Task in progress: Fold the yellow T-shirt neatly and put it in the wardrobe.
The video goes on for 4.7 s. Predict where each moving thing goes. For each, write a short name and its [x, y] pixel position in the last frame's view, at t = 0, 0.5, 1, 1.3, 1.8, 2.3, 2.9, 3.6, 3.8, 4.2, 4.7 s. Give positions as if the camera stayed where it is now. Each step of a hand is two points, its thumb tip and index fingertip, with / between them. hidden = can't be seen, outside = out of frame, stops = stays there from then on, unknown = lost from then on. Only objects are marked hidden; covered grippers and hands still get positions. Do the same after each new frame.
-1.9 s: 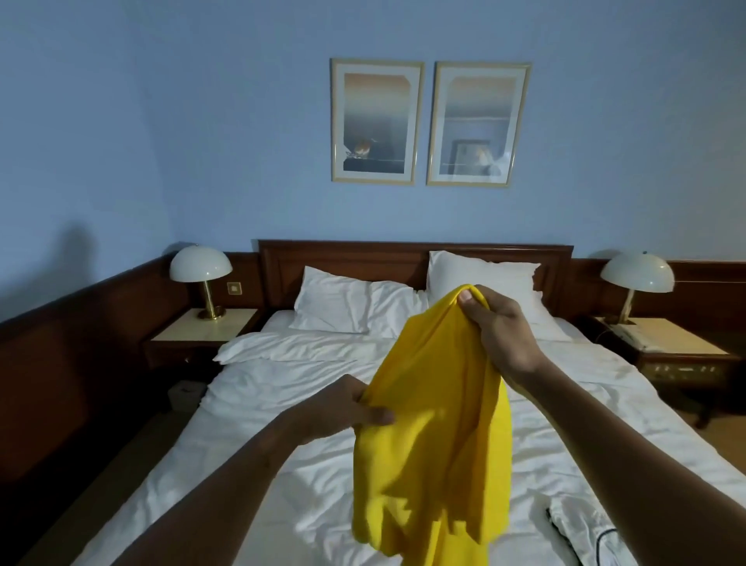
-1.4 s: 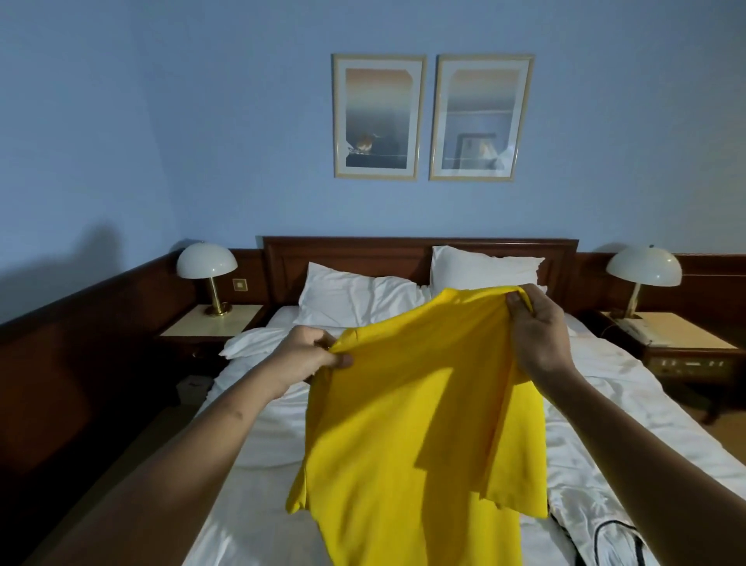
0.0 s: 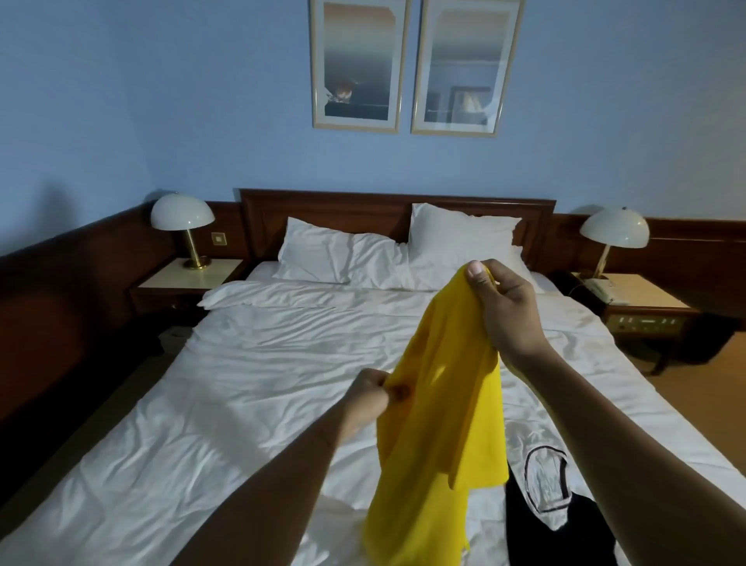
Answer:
yellow T-shirt: [437, 438] [335, 431] [141, 525] outside [208, 504] [272, 449] [288, 454] [283, 455] [279, 461] [282, 450] [280, 452]
left hand: [407, 397]/[408, 402] [248, 335]/[244, 333] [102, 391]/[105, 386] [34, 385]/[90, 353] [188, 366]/[180, 377] [239, 360]/[236, 365] [262, 391]/[256, 394] [357, 427]/[362, 413] stops
right hand: [473, 261]/[463, 284] [447, 310]/[437, 319] [373, 376]/[372, 419] [331, 371]/[339, 400] [355, 380]/[349, 389] [357, 370]/[353, 373] [352, 388]/[353, 394] [378, 421]/[377, 427] [399, 441]/[395, 442] [410, 437]/[408, 446] [424, 442]/[433, 447]

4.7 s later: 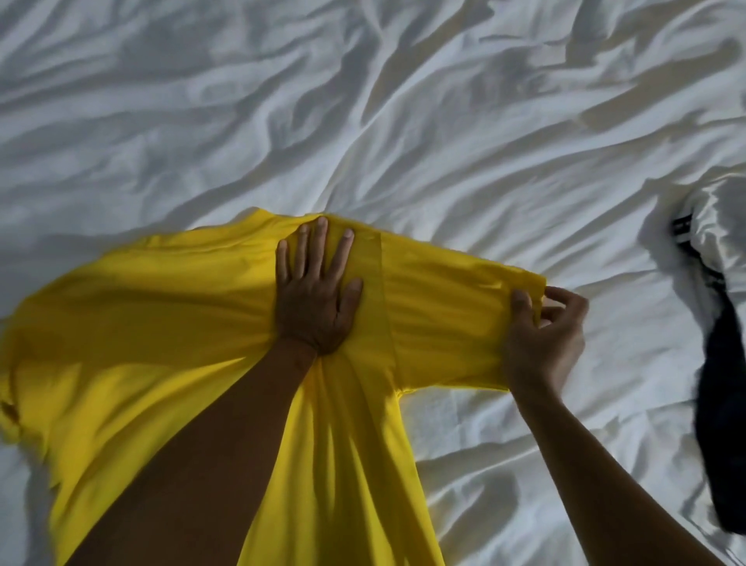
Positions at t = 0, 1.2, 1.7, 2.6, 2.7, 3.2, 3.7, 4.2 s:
yellow T-shirt: [192, 414] [239, 441] [279, 392] [330, 369] [336, 369] [373, 361] stops
left hand: [355, 274]/[341, 230] [106, 339]/[84, 304] [18, 352]/[35, 351] outside outside outside [10, 502]/outside outside
right hand: [530, 289]/[552, 291] [243, 376]/[256, 325] [79, 353]/[82, 304] [78, 345]/[83, 296] [79, 345]/[82, 296] [81, 345]/[84, 297] [85, 421]/[104, 367] outside

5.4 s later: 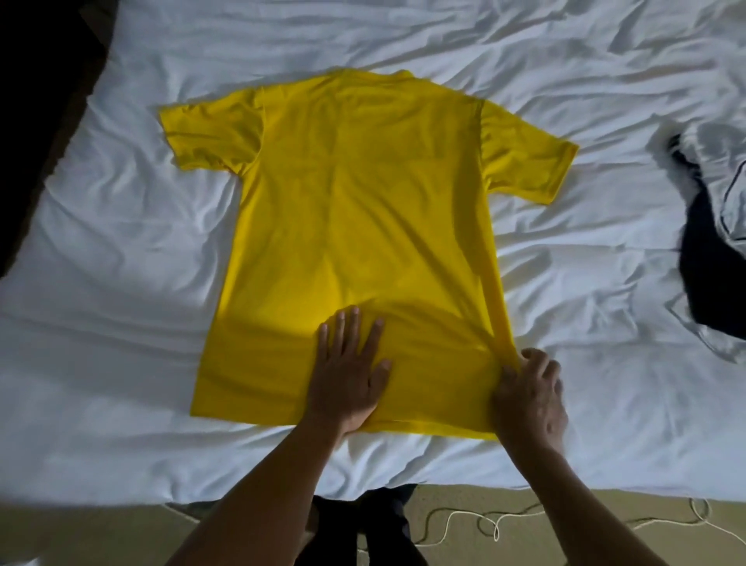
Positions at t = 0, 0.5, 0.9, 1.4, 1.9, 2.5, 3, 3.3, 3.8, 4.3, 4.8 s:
yellow T-shirt: [364, 251] [363, 252] [363, 252] [360, 232] [344, 221] [341, 231] [346, 243] [337, 238] [332, 245] stops
left hand: [385, 360]/[375, 320] [400, 339]/[388, 321] [495, 235]/[476, 232] [478, 228]/[472, 212] [438, 170]/[424, 187] [393, 198]/[393, 194] [396, 192]/[392, 193] [403, 228]/[396, 237] [386, 332]/[375, 347] [375, 365]/[374, 329] [324, 283]/[318, 265]
right hand: [516, 366]/[525, 363] [465, 354]/[491, 326] [522, 234]/[523, 227] [493, 120]/[497, 109] [457, 89]/[454, 95] [413, 190]/[413, 185] [418, 277]/[432, 283] [417, 339]/[425, 333] [413, 344]/[418, 327] [400, 373]/[426, 340] [375, 320]/[398, 285]

